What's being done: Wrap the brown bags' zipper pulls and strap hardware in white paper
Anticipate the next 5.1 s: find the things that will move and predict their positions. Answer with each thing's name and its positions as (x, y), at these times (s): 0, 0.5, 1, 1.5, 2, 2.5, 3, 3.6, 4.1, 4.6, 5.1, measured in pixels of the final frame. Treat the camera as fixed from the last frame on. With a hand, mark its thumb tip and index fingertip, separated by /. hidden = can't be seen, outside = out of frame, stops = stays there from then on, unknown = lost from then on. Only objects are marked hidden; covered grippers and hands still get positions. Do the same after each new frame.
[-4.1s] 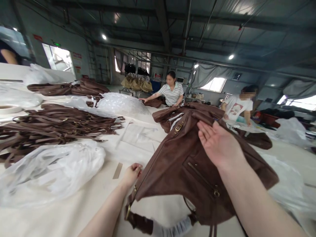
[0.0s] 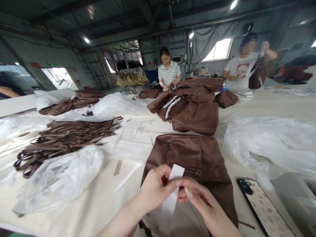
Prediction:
white paper sleeve: (172, 190) (160, 196) (167, 215) (132, 213) (151, 219) (155, 216) (156, 220) (165, 211) (165, 213) (169, 209) (172, 205)
left hand: (181, 181)/(172, 184) (163, 167)/(159, 176) (174, 195)/(169, 198) (146, 184)/(151, 187) (172, 203)/(169, 206) (174, 200)/(173, 201) (175, 203)/(173, 207) (188, 187)/(183, 194) (189, 188)/(180, 199) (190, 182)/(185, 193) (192, 175)/(188, 185)
right hand: (186, 191)/(176, 183) (200, 188)/(206, 189) (192, 190)/(191, 190) (203, 171)/(202, 173) (200, 172)/(200, 174) (196, 174)/(196, 176) (195, 174)/(195, 177) (193, 176)/(191, 181) (190, 180)/(194, 191) (200, 182)/(190, 175) (202, 179)/(197, 171)

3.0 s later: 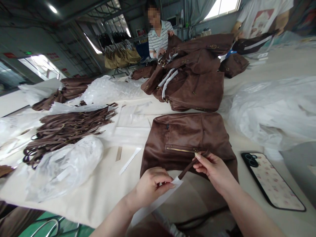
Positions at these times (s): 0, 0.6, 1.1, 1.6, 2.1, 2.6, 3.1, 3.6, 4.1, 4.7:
brown leather shoulder bag: (187, 143) (188, 142) (189, 142) (188, 142) (188, 141) (188, 141) (187, 141) (184, 140) (183, 140) (179, 142)
white paper sleeve: (156, 202) (165, 193) (165, 195) (169, 189) (173, 185) (174, 184) (189, 166) (182, 176) (174, 188) (183, 164)
left hand: (174, 185)/(173, 188) (188, 168)/(183, 175) (189, 169)/(180, 180) (190, 163)/(186, 173) (192, 155)/(188, 165) (196, 152)/(194, 159) (193, 150)/(194, 155) (192, 159)/(193, 149) (190, 155)/(192, 159) (191, 155)/(188, 161)
right hand: (196, 155)/(195, 158) (193, 158)/(192, 162) (191, 160)/(195, 171) (201, 161)/(190, 155) (204, 158)/(198, 151) (203, 156)/(199, 154) (198, 153)/(196, 159) (196, 153)/(196, 159) (194, 154)/(192, 157) outside

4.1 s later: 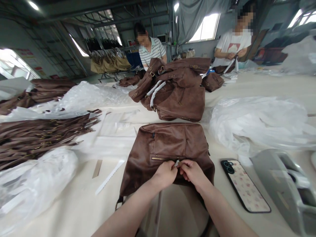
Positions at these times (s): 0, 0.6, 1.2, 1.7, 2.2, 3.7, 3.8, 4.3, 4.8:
white paper sleeve: (159, 205) (175, 181) (173, 186) (168, 194) (158, 204) (163, 187) (165, 188) (167, 196) (164, 191)
piece of clear tape: hidden hidden outside outside (251, 186) (180, 168) stops
left hand: (176, 166)/(178, 171) (177, 166)/(174, 173) (178, 164)/(174, 172) (178, 165)/(174, 173) (176, 166)/(175, 175) (179, 167)/(179, 177) (179, 166)/(180, 178) (176, 178)/(178, 173) (175, 179)/(179, 174)
right hand: (180, 165)/(178, 168) (290, 192)/(281, 187) outside outside (233, 182)/(231, 181) (178, 171)/(180, 177) (179, 170)/(181, 178) (183, 161)/(182, 178) (181, 170)/(186, 180)

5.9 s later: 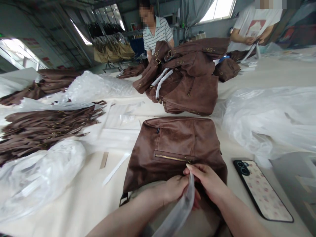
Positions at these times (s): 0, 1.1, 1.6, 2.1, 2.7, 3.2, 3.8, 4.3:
brown leather shoulder bag: (178, 149) (177, 152) (158, 144) (159, 135) (160, 134) (159, 136) (164, 140) (164, 140)
white paper sleeve: (181, 209) (181, 157) stops
white paper sleeve: hidden hidden hidden hidden hidden hidden (139, 208) (166, 218)
left hand: (193, 174)/(194, 198) (142, 166)/(144, 162) (124, 156)/(125, 160) (134, 150)/(128, 148) (153, 162)/(148, 150) (152, 168)/(150, 159) (146, 203)/(143, 205) (190, 175)/(186, 187)
right hand: (187, 165)/(185, 173) (219, 152)/(214, 160) (206, 178)/(211, 170) (247, 148)/(242, 141) outside outside (182, 207)/(171, 187) (193, 175)/(193, 177)

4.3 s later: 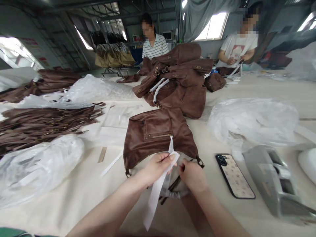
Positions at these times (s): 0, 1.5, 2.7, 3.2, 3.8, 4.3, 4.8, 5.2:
brown leather shoulder bag: (159, 133) (165, 132) (163, 138) (163, 137) (166, 136) (162, 135) (163, 135) (165, 134)
white paper sleeve: (157, 188) (172, 177) (167, 186) (158, 189) (168, 187) (171, 184) (175, 182) (175, 183)
left hand: (176, 157)/(173, 168) (182, 167)/(176, 174) (183, 173)/(179, 179) (180, 170)/(169, 174) (191, 169)/(181, 172) (191, 165)/(183, 170) (193, 161)/(189, 169) (195, 161)/(193, 165)
right hand: (182, 167)/(182, 168) (206, 151)/(206, 150) (185, 168)/(178, 159) (183, 172)/(181, 163) (204, 161)/(199, 160) (200, 160)/(198, 152) (201, 160)/(197, 153) (204, 158)/(199, 153)

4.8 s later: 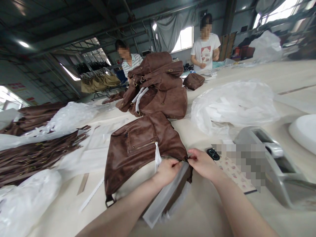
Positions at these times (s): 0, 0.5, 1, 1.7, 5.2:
brown leather shoulder bag: (142, 142) (143, 141) (138, 144) (139, 146) (131, 144)
white paper sleeve: (165, 194) (166, 196) (158, 198) (146, 200) (138, 216)
left hand: (182, 163)/(180, 174) (185, 163)/(185, 167) unknown
right hand: (190, 160)/(186, 153) (192, 157)/(188, 153) (177, 168)/(173, 158) (176, 165)/(175, 157) (158, 168)/(162, 176)

